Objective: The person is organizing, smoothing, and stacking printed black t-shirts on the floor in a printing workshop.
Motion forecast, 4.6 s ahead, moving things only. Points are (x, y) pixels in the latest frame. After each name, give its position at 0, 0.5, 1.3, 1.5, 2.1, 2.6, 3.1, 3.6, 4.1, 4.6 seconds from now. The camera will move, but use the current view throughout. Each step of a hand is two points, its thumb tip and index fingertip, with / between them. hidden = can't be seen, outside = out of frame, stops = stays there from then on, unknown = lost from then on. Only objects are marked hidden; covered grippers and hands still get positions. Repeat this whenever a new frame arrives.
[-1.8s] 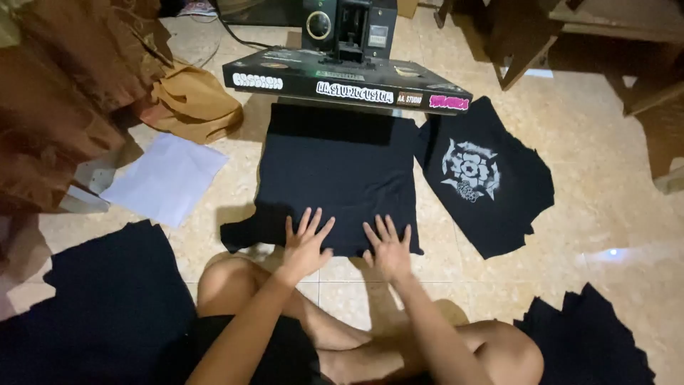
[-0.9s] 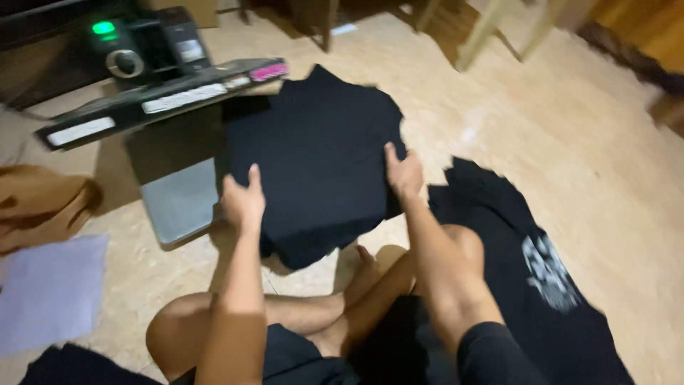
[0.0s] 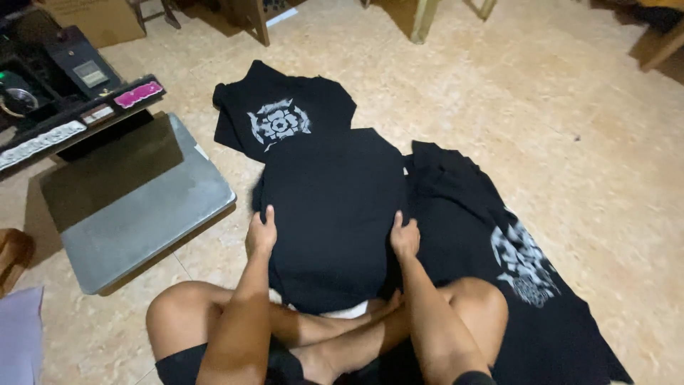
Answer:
plain black cover cloth: (337, 219) (334, 209) (334, 209) (334, 209) (334, 209) (341, 212) (349, 209) (352, 210) (353, 209) (346, 203)
left hand: (268, 207)/(260, 214) (324, 245)/(312, 226) (319, 251)/(311, 231) (318, 251)/(310, 231) (312, 239)/(299, 223) (286, 205)/(273, 197) (303, 198)/(304, 189) (306, 210)/(301, 202) (313, 214)/(314, 210) (284, 185)/(282, 174)
right hand: (399, 214)/(409, 222) (330, 244)/(338, 224) (330, 248)/(336, 224) (331, 247)/(338, 224) (335, 253)/(339, 230) (336, 250)/(338, 230) (338, 245)/(341, 234) (342, 240)/(344, 236) (311, 188)/(315, 185) (292, 175)/(297, 175)

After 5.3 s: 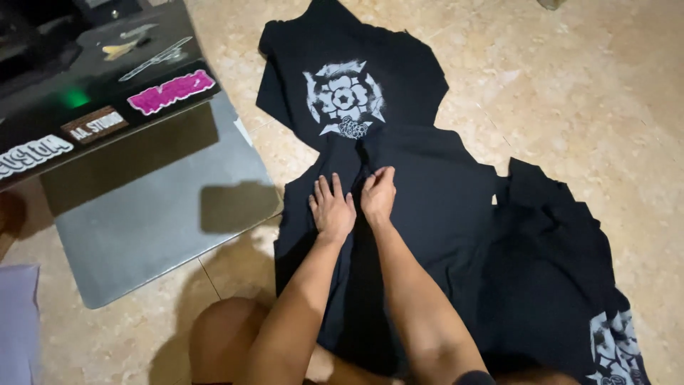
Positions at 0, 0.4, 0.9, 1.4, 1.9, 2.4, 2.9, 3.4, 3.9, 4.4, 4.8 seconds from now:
plain black cover cloth: (422, 235) (424, 233) (421, 238) (417, 243) (418, 246) (417, 248) (417, 256) (418, 254) (416, 255) (418, 258) (426, 273)
left hand: (350, 197)/(335, 176) (362, 185)/(356, 166) (360, 186)/(357, 166) (359, 193)/(350, 170) (362, 196)/(350, 169) (360, 197)/(349, 170) (359, 200)/(351, 175) (378, 237)/(377, 210) (382, 214)/(386, 191) (383, 212)/(385, 190) (378, 210)/(385, 190)
right hand: (374, 177)/(378, 175) (383, 197)/(385, 196) (396, 235)/(400, 227) (408, 245)/(414, 243) (409, 256)/(417, 257) (420, 261)/(428, 264) (428, 270)/(440, 272) (397, 230)/(413, 212) (409, 228)/(417, 231) (419, 242)/(421, 245) (437, 265)/(436, 267)

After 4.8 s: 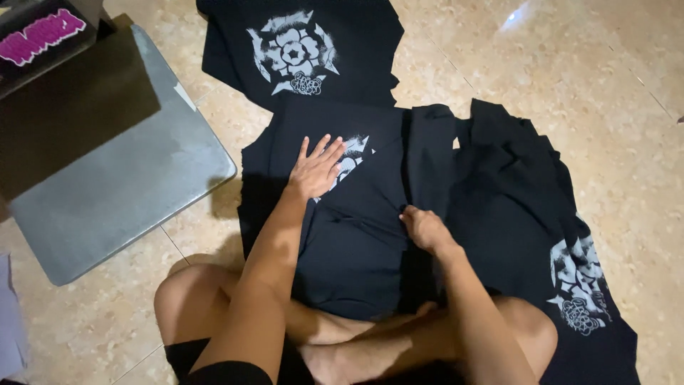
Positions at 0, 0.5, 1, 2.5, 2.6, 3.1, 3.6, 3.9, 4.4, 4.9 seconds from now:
plain black cover cloth: (395, 225) (414, 231) (424, 229) (439, 248) (441, 248) (384, 260) (387, 232) (387, 230) (398, 204) (411, 214)
left hand: (338, 166)/(345, 145) (339, 166)/(344, 144) (380, 217)/(381, 190) (363, 194)/(366, 169) (372, 206)/(365, 179) (372, 212)/(393, 217) (375, 184)/(374, 180) (381, 168)/(378, 162) (391, 172)/(391, 158) (366, 193)/(376, 194)
right hand: (403, 215)/(404, 217) (441, 246)/(441, 249) (390, 208)/(391, 204) (452, 271)/(460, 266) (444, 261)/(453, 260) (390, 188)/(383, 192) (384, 205)/(393, 170) (398, 186)/(398, 159) (385, 200)/(411, 150) (431, 177)/(435, 169)

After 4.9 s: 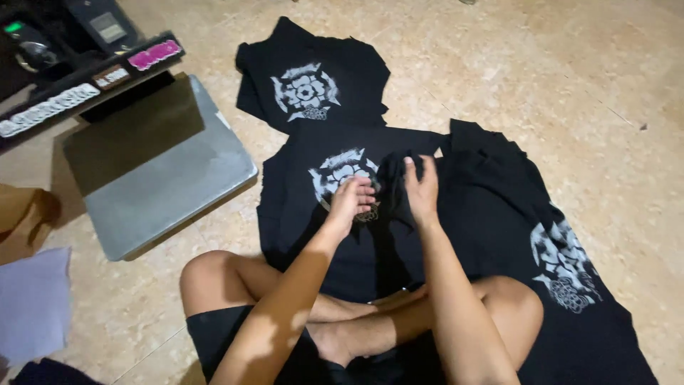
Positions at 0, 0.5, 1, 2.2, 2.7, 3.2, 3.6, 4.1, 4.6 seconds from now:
plain black cover cloth: (398, 192) (365, 197) (376, 220) hidden hidden hidden hidden (369, 269) (369, 269)
stack of black t-shirt panels: (524, 251) (524, 251) (524, 251) (510, 259) (515, 256) (540, 241) (553, 233) stops
left hand: (360, 179)/(370, 182) (356, 188)/(353, 179) (359, 193)/(364, 198) (509, 254)/(512, 225) (535, 233)/(537, 212) (542, 218)/(544, 192) (498, 230)/(502, 208) (375, 264)/(380, 239) (385, 253)/(377, 256)
right hand: (409, 159)/(413, 154) (361, 172)/(368, 165) (386, 176)/(383, 176) (557, 266)/(562, 268) (577, 249)/(580, 253) (590, 225)/(611, 219) (524, 232)/(552, 224) (388, 196)/(391, 191) (388, 219)/(388, 215)

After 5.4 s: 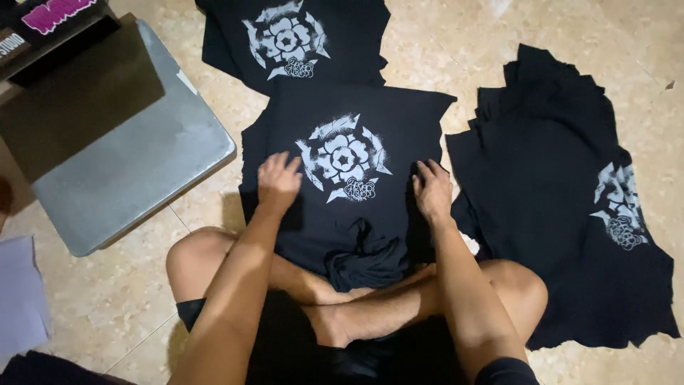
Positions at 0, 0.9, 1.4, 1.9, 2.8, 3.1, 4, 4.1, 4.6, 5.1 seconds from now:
black printed t-shirt panel: (344, 166) (344, 166) (344, 166) (344, 166) (347, 163) (350, 157) (512, 10) (553, 40) (574, 228) (548, 218)
left hand: (299, 173)/(299, 157) (352, 196)/(350, 171) (351, 195)/(349, 172) (299, 172)/(294, 153) (292, 166)/(289, 167) (281, 147)/(281, 147) outside outside (566, 95)/(550, 103) (625, 152)/(652, 115)
right hand: (415, 178)/(418, 163) (357, 194)/(359, 171) (358, 194)/(359, 172) (414, 184)/(418, 168) (425, 176)/(424, 173) (446, 159)/(446, 156) outside outside outside (679, 263)/outside

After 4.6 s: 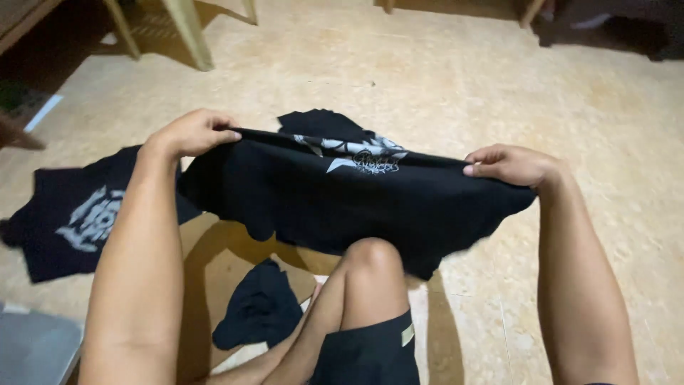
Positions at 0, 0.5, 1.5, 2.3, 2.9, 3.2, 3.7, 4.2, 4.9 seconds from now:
black printed t-shirt panel: (358, 187) (379, 190) (383, 165) stops
black t-shirt panel with white emblem: (91, 216) (91, 216) (91, 216) (91, 216) (91, 216) (91, 216) (29, 174) (41, 178) outside
square brown board: (240, 289) (240, 289) (240, 289) (231, 269) (237, 273) stops
left hand: (237, 135)/(238, 143) (344, 133)/(335, 109) (248, 257)/(239, 248) (209, 269)/(199, 264) (195, 223)/(191, 219) (188, 210)/(186, 206) (115, 156)/(120, 160) (169, 205)/(137, 192) (12, 90)/(29, 99)
right hand: (464, 169)/(469, 182) (425, 162)/(436, 147) (261, 228)/(275, 227) (291, 221)/(295, 214) (208, 206)/(211, 206) (195, 200)/(198, 194) (145, 152)/(142, 151) (158, 146)/(155, 145) (15, 55)/(13, 46)

